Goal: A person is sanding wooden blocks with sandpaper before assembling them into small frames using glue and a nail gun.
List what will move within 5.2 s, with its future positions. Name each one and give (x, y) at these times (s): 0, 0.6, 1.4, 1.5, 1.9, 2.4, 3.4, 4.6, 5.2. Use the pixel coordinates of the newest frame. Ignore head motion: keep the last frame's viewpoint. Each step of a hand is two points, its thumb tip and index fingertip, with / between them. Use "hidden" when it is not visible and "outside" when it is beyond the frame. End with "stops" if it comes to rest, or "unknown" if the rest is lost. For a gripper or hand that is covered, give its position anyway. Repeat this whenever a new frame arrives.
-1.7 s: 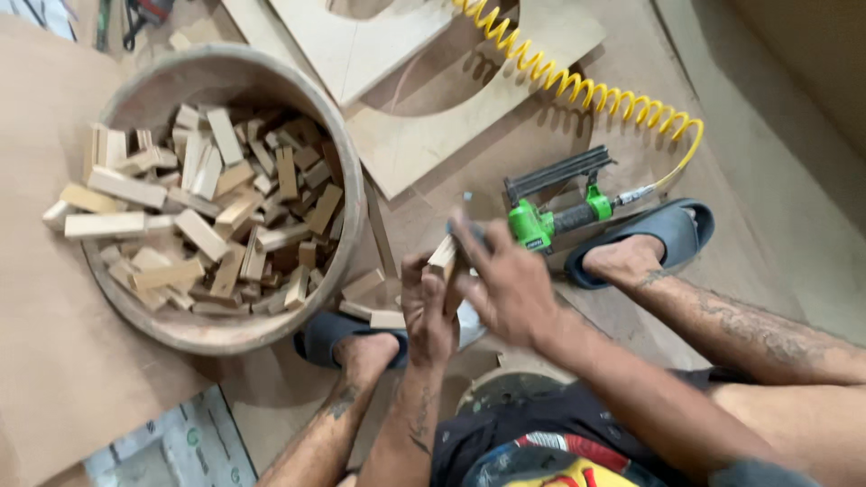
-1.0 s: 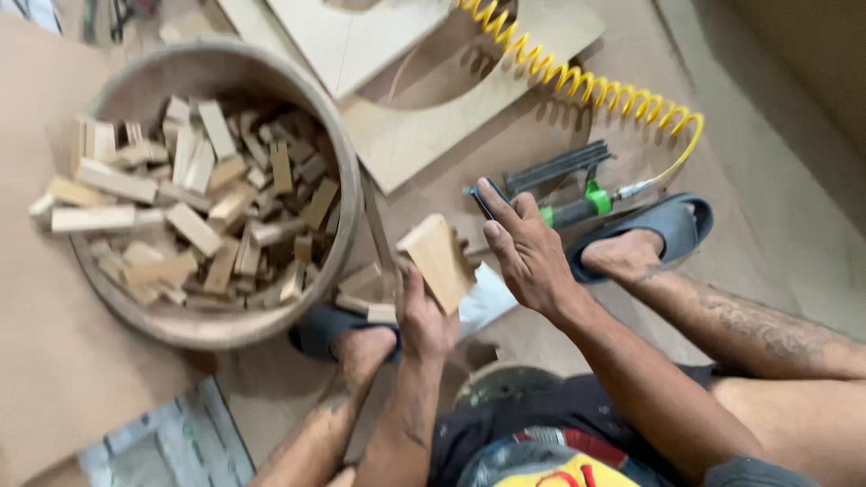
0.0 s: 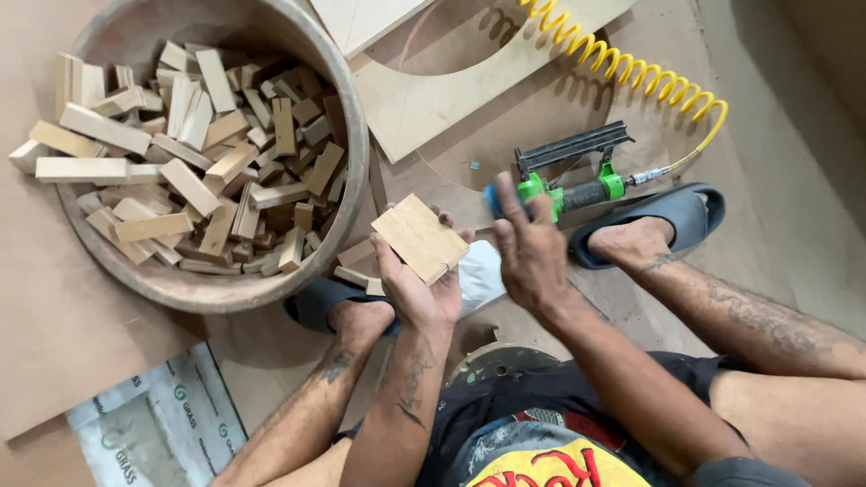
blue-backed sandpaper: (495, 200) (471, 243) (472, 255) (469, 253) (462, 272) (457, 260) (477, 239) (478, 192) (469, 214)
wide wooden block: (419, 239) (412, 241) (410, 241) (410, 251) (403, 253) (398, 242) (378, 244) (457, 226) (475, 235)
left hand: (380, 242)/(401, 211) (371, 242)/(391, 206) (361, 256)/(379, 215) (368, 261)/(377, 220) (362, 269)/(372, 222) (381, 253)/(370, 233) (381, 238)/(376, 231) (470, 259)/(459, 212) (458, 242)/(464, 218)
right hand: (503, 231)/(504, 186) (480, 275)/(462, 236) (487, 265)/(481, 239) (481, 261)/(472, 285) (471, 272)/(448, 276) (472, 281)/(463, 239) (490, 280)/(471, 234) (496, 251)/(469, 198) (496, 264)/(480, 209)

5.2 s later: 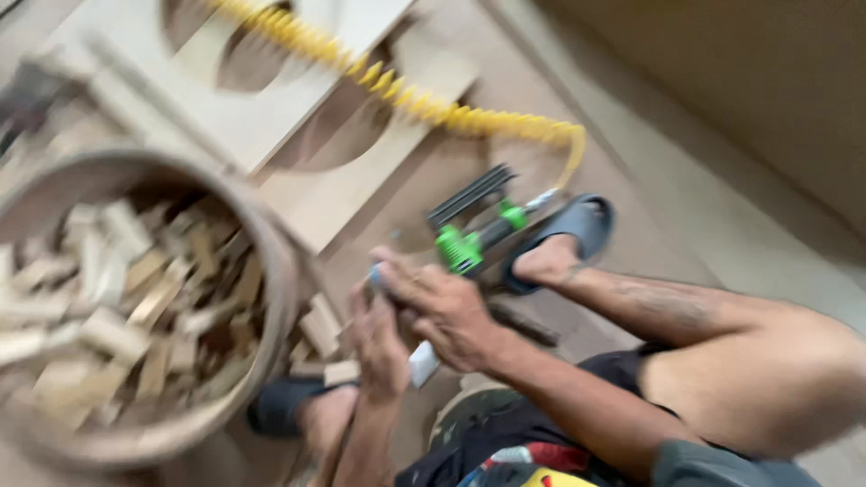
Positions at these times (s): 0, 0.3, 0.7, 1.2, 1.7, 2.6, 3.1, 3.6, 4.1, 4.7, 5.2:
blue-backed sandpaper: (379, 277) (391, 250) (397, 260) (391, 293) (403, 258) (382, 310) (389, 286) (369, 326) (391, 284) (390, 321) (417, 302)
wide wooden block: (394, 293) (401, 297) (403, 297) (410, 318) (382, 296) (347, 292) (354, 303) (359, 292) (351, 297) (343, 309) (323, 309)
left hand: (383, 303)/(387, 279) (389, 301)/(403, 281) (395, 300)/(412, 288) (388, 309)/(407, 298) (354, 300)/(348, 269) (333, 310)/(314, 301) (322, 312)/(304, 296) (339, 304)/(327, 283) (315, 308)/(301, 292) (324, 300)/(313, 285) (249, 323)/(243, 314)
right hand: (416, 316)/(387, 271) (417, 297)/(388, 257) (421, 299)/(389, 263) (428, 314)/(391, 284) (434, 289)/(400, 255) (401, 338)/(369, 304) (419, 318)/(380, 295) (409, 356)/(358, 331) (421, 333)/(383, 301) (423, 353)/(389, 330) (436, 318)/(412, 298)

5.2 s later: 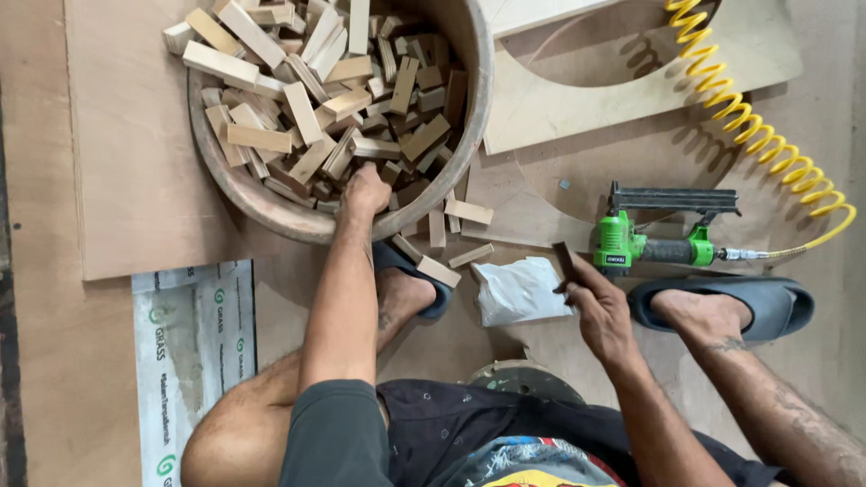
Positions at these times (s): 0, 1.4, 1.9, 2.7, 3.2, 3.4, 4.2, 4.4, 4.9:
blue-backed sandpaper: (564, 265) (562, 252) (619, 219) (606, 220) (536, 279) (549, 263) (546, 276) (578, 244) (577, 246)
narrow wooden block: hidden (570, 251) (575, 254) (559, 247) (506, 227) (508, 228) (515, 236) stops
left hand: (390, 182)/(386, 171) (567, 220)/(587, 216) (576, 235)/(580, 239) (541, 212)/(560, 199) (492, 203)/(486, 196) (492, 205)/(486, 202) (497, 211)/(495, 208) (497, 210)/(496, 213) (487, 207)/(483, 199)
right hand: (573, 291)/(562, 259) (598, 275)/(566, 248) (615, 267)/(618, 212) (616, 269)/(605, 208) (545, 298)/(535, 256) (545, 298)/(529, 263) (563, 295)/(540, 271) (580, 280)/(560, 251) (579, 284)/(561, 245)

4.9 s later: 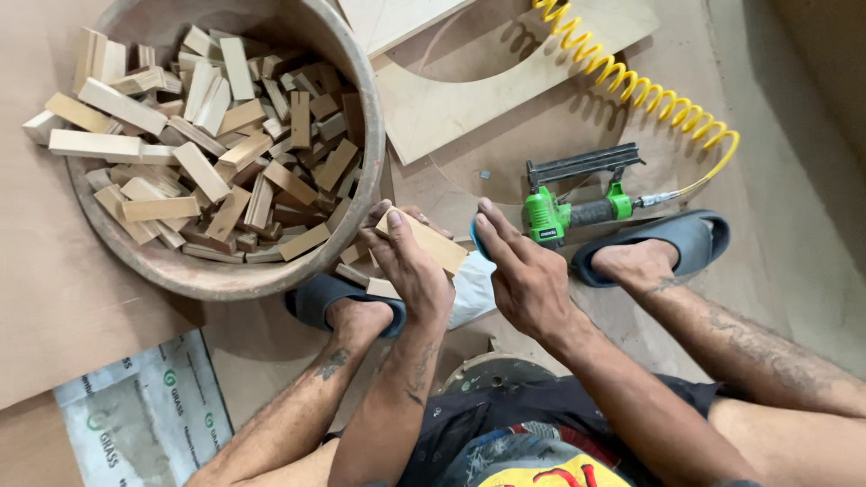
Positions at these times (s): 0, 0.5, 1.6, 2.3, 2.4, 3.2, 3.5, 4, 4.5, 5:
blue-backed sandpaper: (480, 235) (534, 208) (454, 220) (492, 207) (513, 192) (514, 194) (531, 189) (481, 235) (487, 261) (499, 250)
narrow wooden block: (426, 241) (406, 268) (406, 268) (406, 268) (406, 268) (406, 268) hidden hidden hidden hidden
narrow wooden block: hidden hidden hidden (465, 225) (472, 238) (475, 228) (444, 225) (427, 231) (445, 230) (421, 229)
left hand: (388, 221)/(385, 213) (367, 200)/(358, 197) (475, 231)/(474, 211) (480, 247)/(474, 240) (482, 246)/(472, 251) (486, 254)/(479, 238) (454, 214)/(455, 209) (436, 226)/(422, 214) (448, 220)/(453, 207) (431, 215)/(435, 202)
right hand: (495, 270)/(464, 238) (540, 239)/(528, 195) (474, 248)/(455, 219) (520, 242)/(487, 212) (534, 239)/(500, 204) (533, 245)/(501, 214) (542, 237)/(524, 194) (500, 269)/(479, 249) (496, 276)/(481, 270) (500, 285)/(492, 252)

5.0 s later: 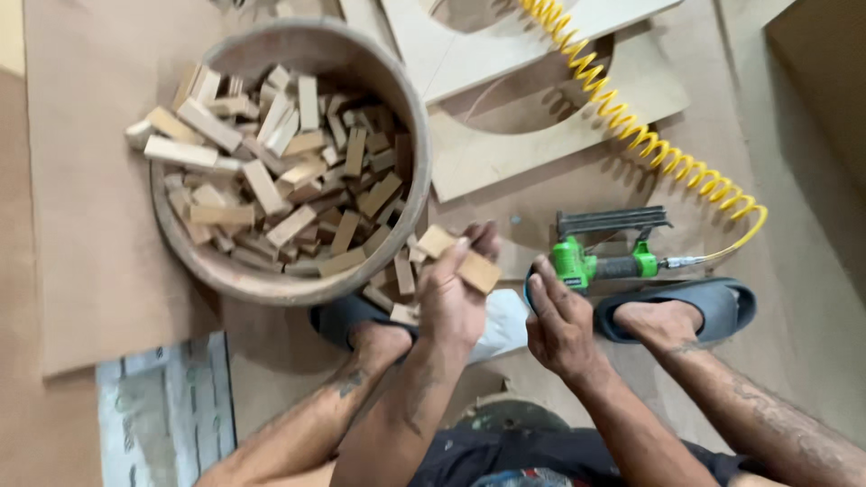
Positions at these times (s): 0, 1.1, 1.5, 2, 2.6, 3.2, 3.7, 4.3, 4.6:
blue-backed sandpaper: (533, 287) (538, 269) (489, 244) (488, 290) (528, 279) (501, 296) (508, 295) (530, 296) (577, 240)
narrow wooden block: (459, 260) (441, 273) stops
narrow wooden block: hidden hidden (454, 246) (478, 264) (481, 287) (479, 283) (482, 286) (492, 284) (452, 278)
left hand: (475, 246)/(479, 235) (353, 227)/(348, 221) (465, 260)/(453, 239) (473, 282)/(470, 278) (472, 282)/(472, 284) (476, 281)/(476, 278) (472, 284)/(476, 284) (503, 295)/(506, 273) (465, 260)/(457, 261)
right hand: (530, 320)/(526, 288) (549, 308)/(532, 261) (511, 286)/(482, 245) (516, 313)/(477, 289) (540, 308)/(514, 278) (530, 310)/(492, 294) (533, 312)/(502, 291) (551, 326)/(521, 289) (575, 289)/(565, 238)

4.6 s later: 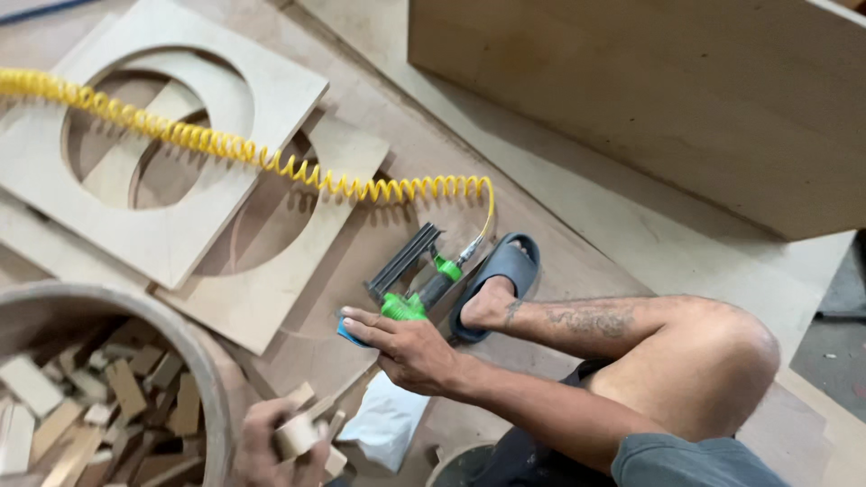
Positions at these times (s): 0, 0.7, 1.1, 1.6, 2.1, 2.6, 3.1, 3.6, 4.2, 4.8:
blue-backed sandpaper: (353, 330) (342, 362) (324, 387) (341, 375) (349, 334) (334, 352) (333, 349) (373, 337) (353, 364) (290, 358)
narrow wooden block: (298, 436) (323, 407) (335, 418) (323, 411) (330, 400) (328, 400) (330, 396) (233, 480) stops
narrow wooden block: hidden hidden hidden hidden hidden hidden hidden hidden (159, 415) (303, 397)
left hand: (295, 411)/(290, 418) (339, 425)/(321, 393) (355, 428)/(341, 408) (356, 407)/(341, 388) (344, 409)/(342, 400) (353, 408)/(350, 400) (364, 401)/(339, 387) (231, 433)/(221, 419) (200, 429)/(170, 430) (340, 416)/(328, 393)
right hand: (387, 363)/(338, 340) (357, 392)/(328, 367) (364, 402)/(321, 388) (371, 394)/(322, 373) (363, 364)/(335, 344) (372, 367)/(328, 358) (373, 372)/(328, 351) (399, 353)/(364, 335) (385, 383)/(346, 367) (338, 374)/(275, 366)

